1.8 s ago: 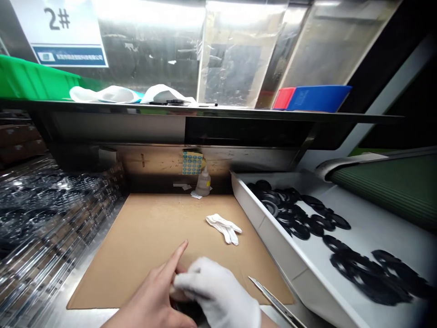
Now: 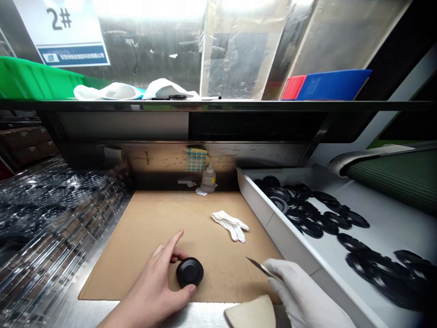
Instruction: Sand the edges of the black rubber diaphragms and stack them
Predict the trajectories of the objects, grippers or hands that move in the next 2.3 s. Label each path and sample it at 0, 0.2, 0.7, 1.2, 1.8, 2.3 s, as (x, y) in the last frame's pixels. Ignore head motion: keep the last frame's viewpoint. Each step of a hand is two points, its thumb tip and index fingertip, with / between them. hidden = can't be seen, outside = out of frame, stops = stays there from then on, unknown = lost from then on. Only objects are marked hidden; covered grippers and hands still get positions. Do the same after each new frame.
black rubber diaphragm: (190, 272) (193, 277) stops
silver utility knife: hidden (226, 266) (212, 255) stops
left hand: (185, 286)/(182, 233) (185, 296)/(189, 235) (187, 301)/(192, 238) stops

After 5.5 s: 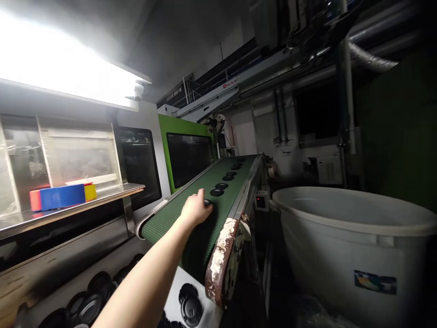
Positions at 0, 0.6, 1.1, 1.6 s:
black rubber diaphragm: (206, 203) (53, 298) hidden hidden
left hand: (209, 203)/(203, 194) (65, 303)/(72, 268) unknown

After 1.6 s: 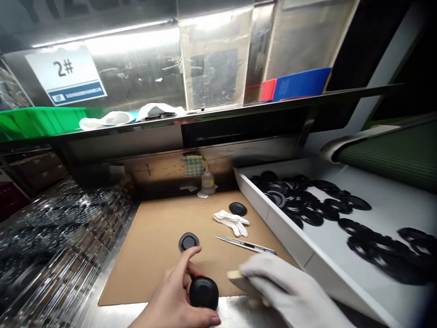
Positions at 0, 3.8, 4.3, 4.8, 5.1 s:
black rubber diaphragm: (203, 293) (191, 286) (195, 292) (190, 288) (185, 288)
beige sanding sponge: (242, 282) hidden hidden (225, 279) (185, 292)
left hand: (212, 323)/(198, 250) (188, 316)/(183, 244) (186, 320)/(199, 260) (190, 308)/(189, 247) (195, 317)/(187, 247)

